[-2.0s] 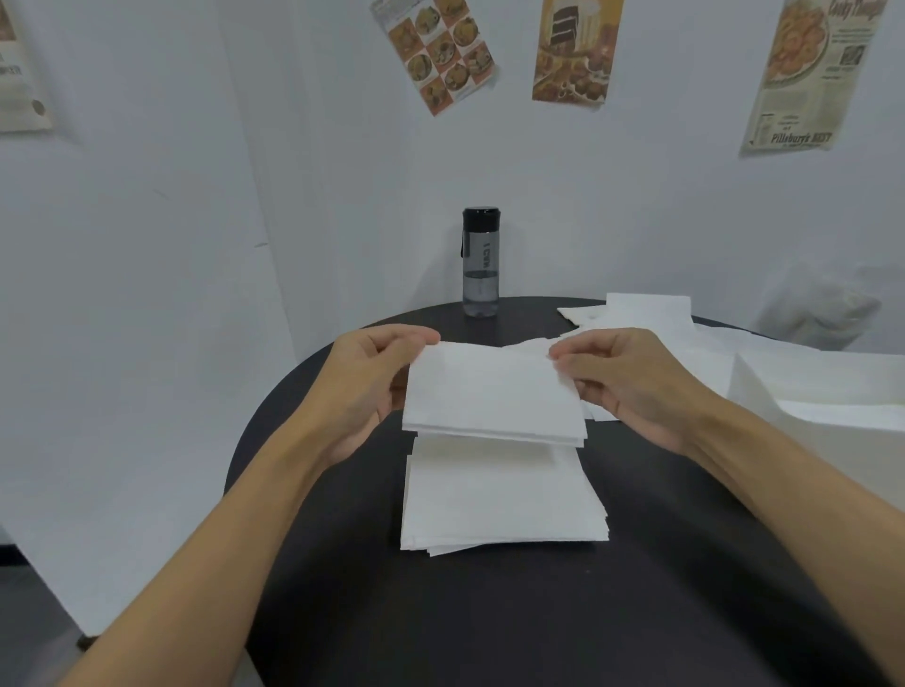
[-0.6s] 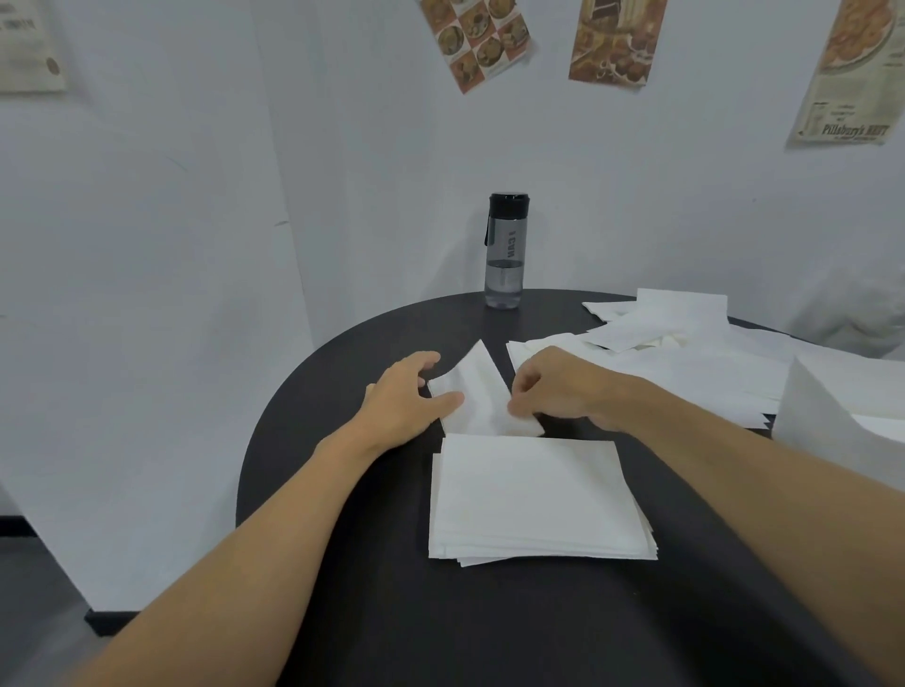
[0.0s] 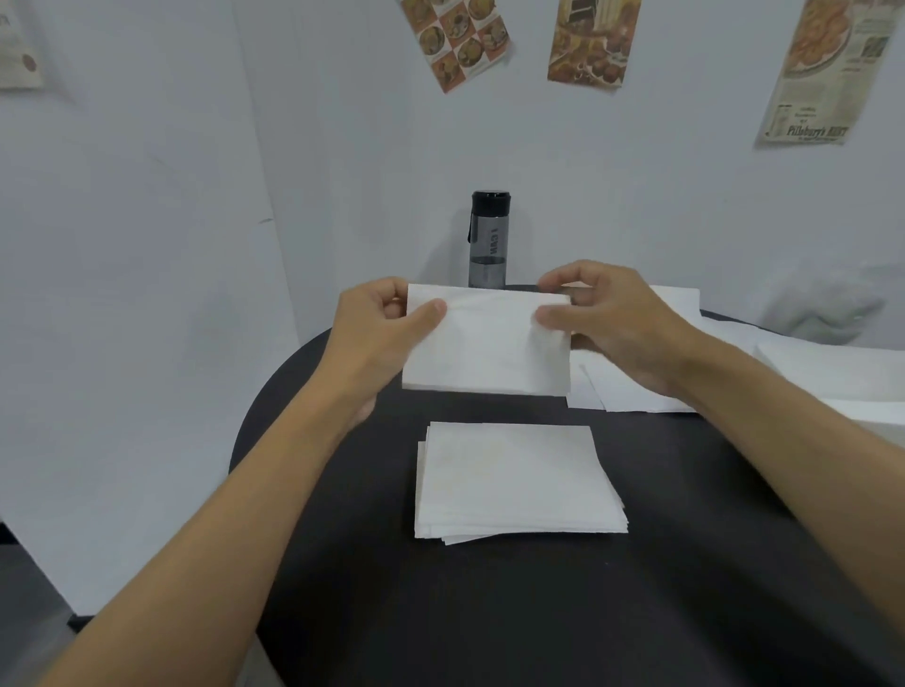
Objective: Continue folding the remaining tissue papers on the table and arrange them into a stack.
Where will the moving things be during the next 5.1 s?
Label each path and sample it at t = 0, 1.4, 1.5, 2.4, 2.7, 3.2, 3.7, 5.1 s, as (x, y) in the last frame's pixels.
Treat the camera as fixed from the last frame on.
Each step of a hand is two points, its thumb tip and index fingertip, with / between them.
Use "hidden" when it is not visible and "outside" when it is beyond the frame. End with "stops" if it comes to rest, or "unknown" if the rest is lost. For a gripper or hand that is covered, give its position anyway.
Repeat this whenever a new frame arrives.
stack of folded white tissues: (516, 482) (552, 406) (561, 397) (581, 404) (587, 420) (582, 423) (574, 408) (583, 425)
left hand: (441, 306)/(438, 306) (530, 413)/(479, 398) (559, 397)/(525, 369) (602, 399)/(543, 310) (599, 424)/(524, 328) (601, 439)/(566, 365) (515, 392)/(495, 345) (559, 408)/(573, 367)
right hand: (537, 316)/(536, 294) (567, 424)/(563, 391) (578, 417)/(574, 376) (597, 381)/(611, 329) (608, 378)/(649, 260) (584, 380)/(553, 308) (623, 423)/(616, 374) (619, 445)/(615, 392)

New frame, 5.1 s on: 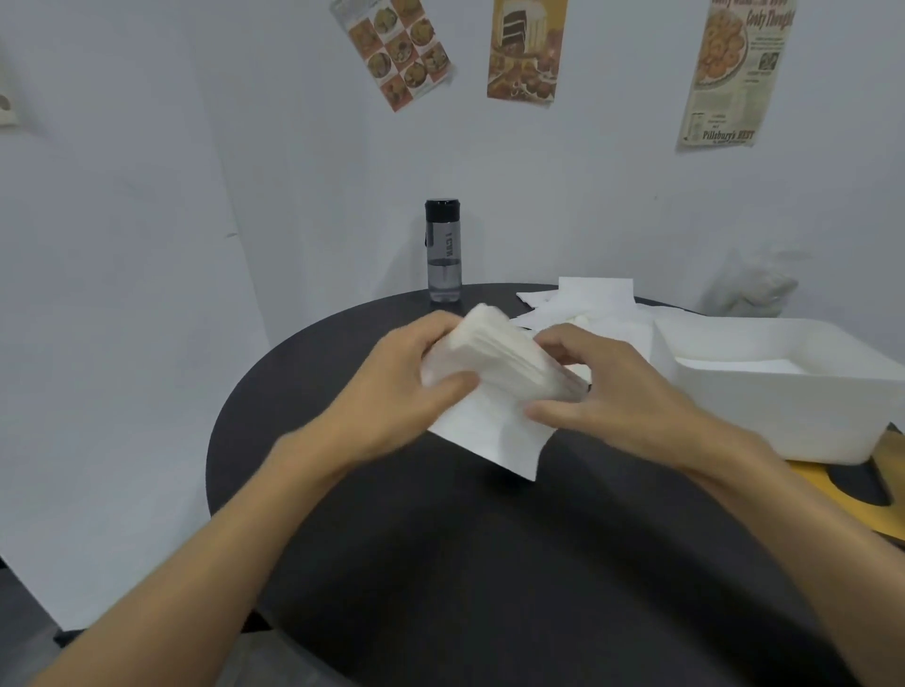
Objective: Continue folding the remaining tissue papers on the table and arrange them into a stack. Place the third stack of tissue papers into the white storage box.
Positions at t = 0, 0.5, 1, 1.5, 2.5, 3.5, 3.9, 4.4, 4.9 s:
stack of folded white tissues: (501, 390) (503, 402) (499, 404) (500, 406) (503, 404) (667, 324) (758, 316) (749, 351) (741, 357)
left hand: (475, 374)/(484, 341) (495, 372)/(475, 340) (499, 361)/(464, 327) (491, 363)/(430, 301) (481, 384)/(449, 347) (676, 290)/(674, 282) (718, 293)/(697, 268) (710, 334)/(708, 303) (706, 355)/(714, 340)
right hand: (525, 401)/(521, 360) (509, 399)/(528, 341) (515, 396)/(519, 336) (511, 386)/(527, 324) (516, 387)/(535, 327) (725, 277)/(703, 267) (811, 298)/(851, 263) (795, 335)/(825, 332) (771, 368)/(779, 325)

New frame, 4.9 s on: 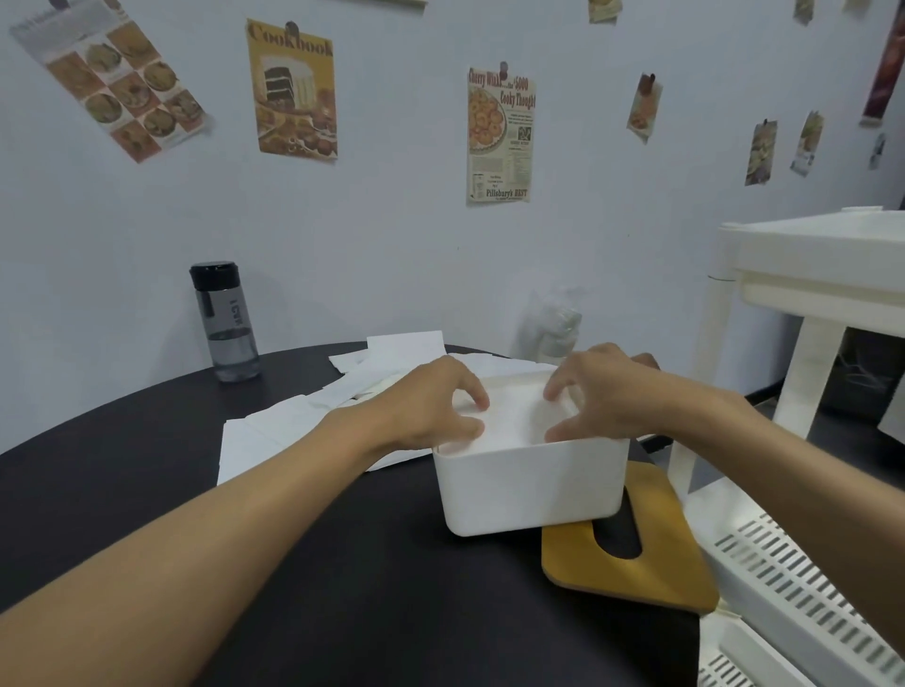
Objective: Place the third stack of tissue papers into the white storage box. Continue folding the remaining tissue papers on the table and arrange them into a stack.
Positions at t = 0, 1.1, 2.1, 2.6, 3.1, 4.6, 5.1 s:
stack of folded white tissues: (515, 416) (394, 417) (137, 466) outside stops
white storage box: (530, 456) (404, 455) outside outside stops
white tissue sheet: hidden hidden hidden (371, 437) (371, 437) (362, 436) (344, 464)
left hand: (479, 424)/(487, 404) (306, 362)/(348, 362) (20, 463)/(29, 442) (335, 494)/(331, 464) (329, 472)/(327, 491) (314, 452)/(318, 465) (266, 470)/(284, 464)
right hand: (534, 430)/(540, 380) (433, 396)/(448, 355) (190, 460)/(205, 425) (363, 483)/(369, 445) (383, 470)/(382, 441) (400, 451)/(378, 431) (414, 444)/(382, 427)

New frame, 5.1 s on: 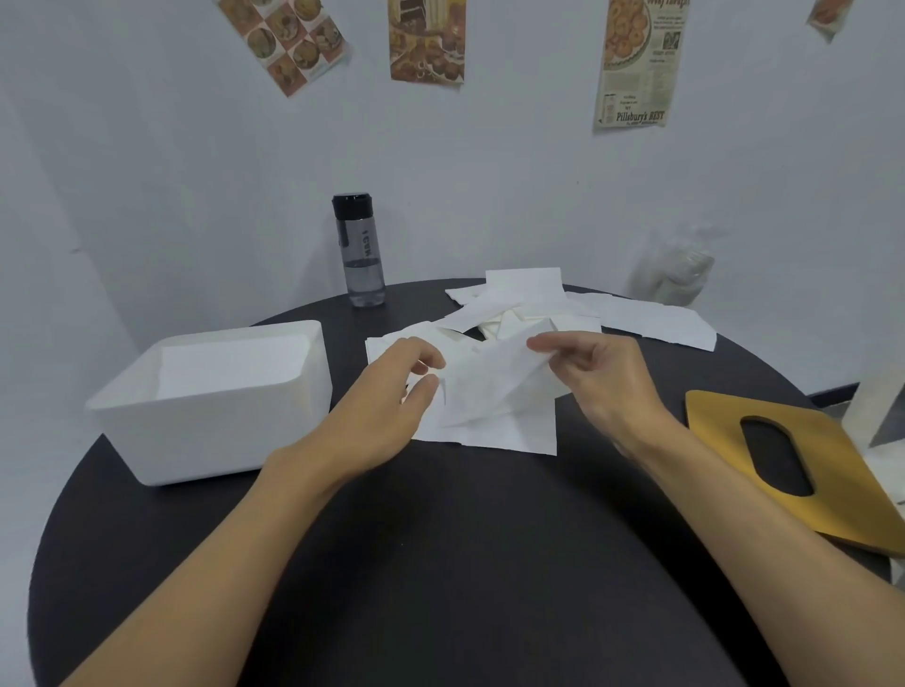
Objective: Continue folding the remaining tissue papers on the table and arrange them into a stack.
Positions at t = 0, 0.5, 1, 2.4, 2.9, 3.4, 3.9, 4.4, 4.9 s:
white tissue sheet: (492, 375) (495, 351) (496, 362) (458, 517) stops
white tissue sheet: (498, 428) (498, 428) (498, 428) (498, 428) (493, 414) (506, 401) (484, 338) (479, 371) (490, 459)
left hand: (430, 372)/(444, 368) (449, 372)/(452, 335) (430, 384)/(458, 367) (456, 431)/(461, 413) (480, 444)/(476, 426) (479, 398)/(477, 398) (430, 337)/(443, 324) (444, 338)/(446, 317) (443, 405)/(445, 385)
right hand: (557, 364)/(528, 345) (561, 315)/(555, 317) (604, 286)/(562, 323) (515, 426)/(519, 407) (531, 421)/(530, 418) (530, 382)/(527, 390) (566, 319)/(570, 325) (523, 357)/(518, 364) (511, 422)/(507, 403)

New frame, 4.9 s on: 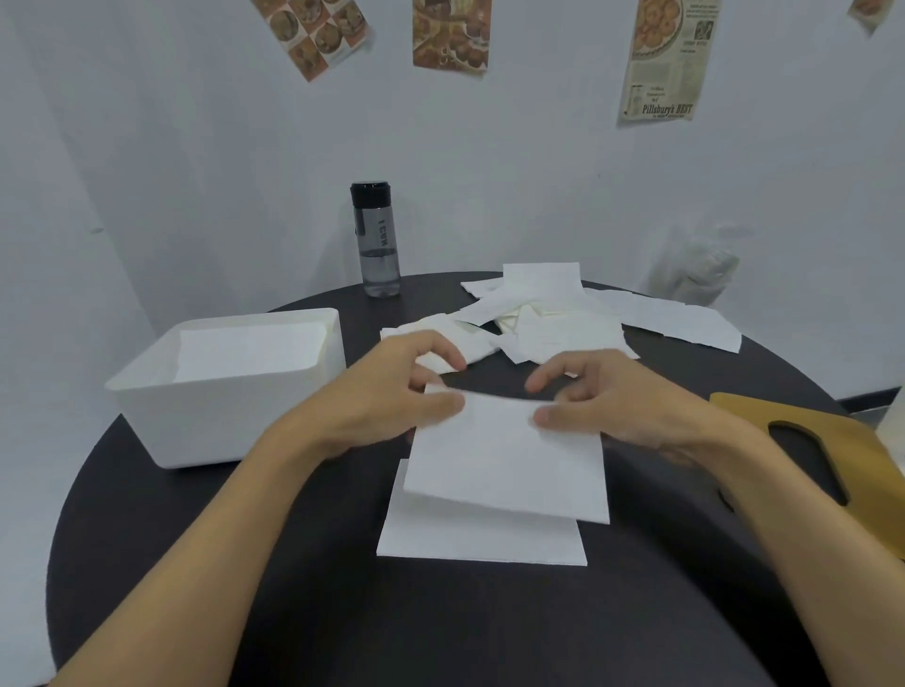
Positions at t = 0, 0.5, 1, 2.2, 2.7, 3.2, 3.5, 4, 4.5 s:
white tissue sheet: (508, 455) (489, 515) (479, 485) stops
white tissue sheet: (441, 340) (441, 340) (441, 340) (424, 364) (426, 374) (448, 386) (449, 387) (453, 387) (477, 346)
left hand: (462, 398)/(464, 378) (458, 494)/(481, 459) (468, 435)/(473, 423) (402, 400)/(430, 362) (399, 386)/(414, 354) (439, 393)/(439, 387) (441, 390)/(442, 387) (434, 374)/(423, 408) (430, 332)/(434, 339)
right hand: (531, 417)/(527, 399) (525, 495)/(515, 459) (517, 394)/(517, 390) (444, 385)/(440, 372) (457, 380)/(456, 389) (466, 408)/(470, 404) (458, 402)/(473, 409) (476, 382)/(492, 399) (514, 323)/(512, 328)

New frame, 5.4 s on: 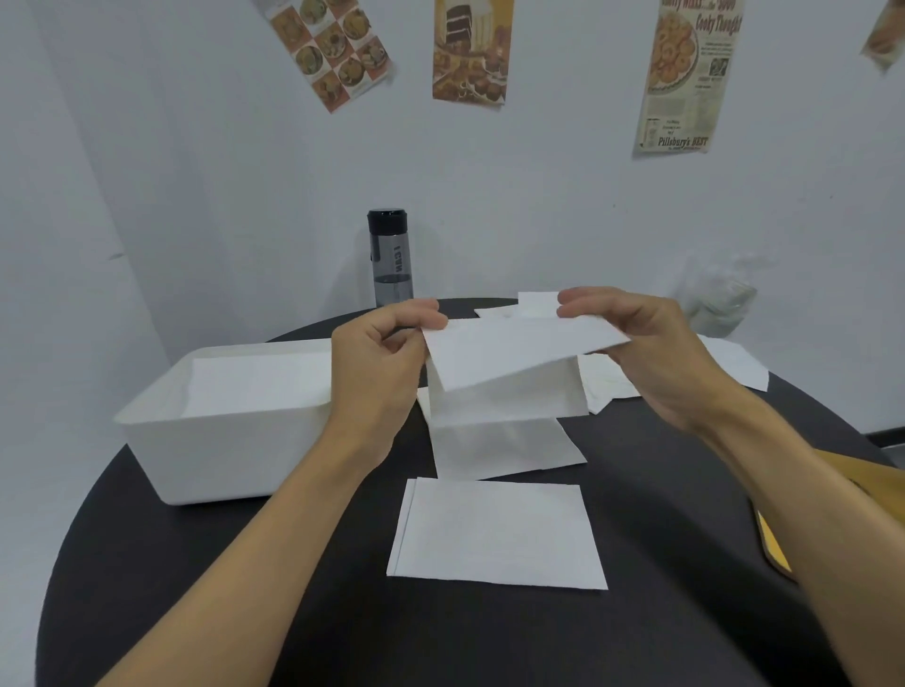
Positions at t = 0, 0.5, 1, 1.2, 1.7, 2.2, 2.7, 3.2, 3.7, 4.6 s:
white tissue sheet: (509, 368) (497, 402) (513, 453) (503, 527) (495, 545) (495, 545) (495, 545) (495, 545) (495, 545) hidden
white tissue sheet: (502, 446) (502, 446) (502, 446) (502, 446) (502, 446) (512, 439) (506, 420) (501, 408) (493, 487) (497, 536)
left hand: (427, 333)/(447, 328) (436, 340)/(453, 329) (456, 401)/(462, 367) (440, 469)/(461, 445) (469, 446)/(471, 437) (470, 460)/(467, 445) (483, 441)/(474, 415) (464, 376)/(467, 382) (463, 421)/(470, 386) (439, 435)/(454, 427)
right hand: (584, 340)/(559, 320) (547, 372)/(534, 358) (557, 413)/(548, 409) (550, 470)/(542, 455) (561, 441)/(568, 416) (559, 427)/(546, 399) (551, 399)/(542, 373) (552, 339)/(547, 351) (541, 458)/(527, 439) (505, 420)/(494, 426)

